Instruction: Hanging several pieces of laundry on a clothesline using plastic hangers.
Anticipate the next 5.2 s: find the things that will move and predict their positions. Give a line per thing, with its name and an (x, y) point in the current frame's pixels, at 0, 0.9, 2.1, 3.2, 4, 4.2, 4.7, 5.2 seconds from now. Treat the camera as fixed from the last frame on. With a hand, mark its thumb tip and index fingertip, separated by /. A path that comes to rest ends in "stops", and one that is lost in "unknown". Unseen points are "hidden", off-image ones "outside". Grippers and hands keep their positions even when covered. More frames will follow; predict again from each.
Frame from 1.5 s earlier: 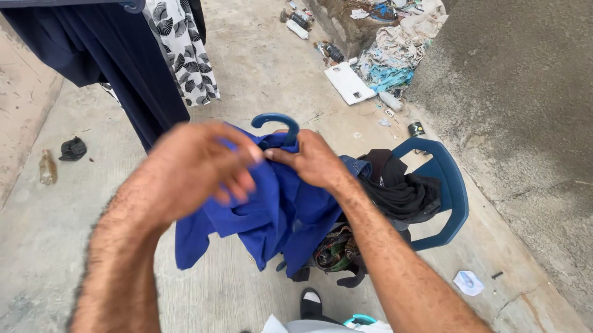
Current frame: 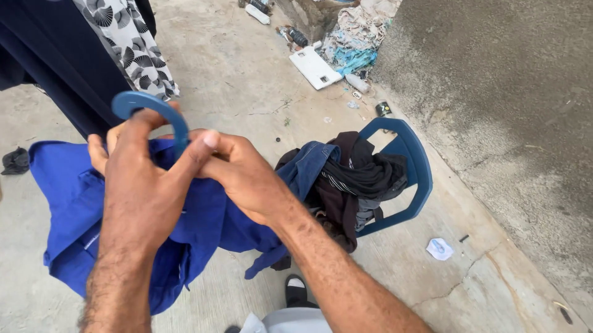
royal blue garment: (190, 222) (225, 216) (227, 223) (230, 224) (202, 212) (205, 214) (237, 194) (237, 174)
teal plastic hanger: (178, 137) (184, 165) (191, 163) (199, 166) (186, 161) (201, 153) (218, 134) (241, 99)
left hand: (210, 141)/(177, 123) (210, 156)/(198, 140) (210, 157)/(203, 130) (203, 173)/(199, 186) (163, 159)/(164, 166) (182, 136)/(182, 152) (171, 152)/(135, 129) (200, 141)/(161, 118)
right hand: (189, 162)/(182, 157) (217, 155)/(215, 150) (224, 146)/(214, 137) (211, 139)/(200, 144) (196, 200)/(176, 146) (199, 192)/(189, 161) (223, 137)/(220, 129) (225, 125)/(220, 121)

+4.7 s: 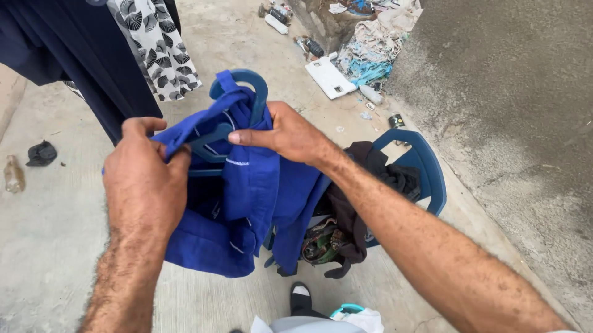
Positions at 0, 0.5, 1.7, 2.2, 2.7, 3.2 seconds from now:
royal blue garment: (243, 192) (243, 174) (220, 196) (214, 207) (224, 220) (221, 210)
teal plastic hanger: (227, 134) (251, 102) (222, 132) (229, 144) (217, 158) (220, 150)
left hand: (183, 149)/(150, 125) (211, 138)/(177, 115) (196, 151)/(184, 135) (192, 157)/(160, 131) (208, 116)/(200, 115) (184, 129)/(202, 133)
right hand: (233, 137)/(230, 130) (234, 126)/(229, 122) (229, 86)/(212, 88) (238, 156)/(232, 148) (231, 164)/(223, 148) (233, 159)/(226, 146)

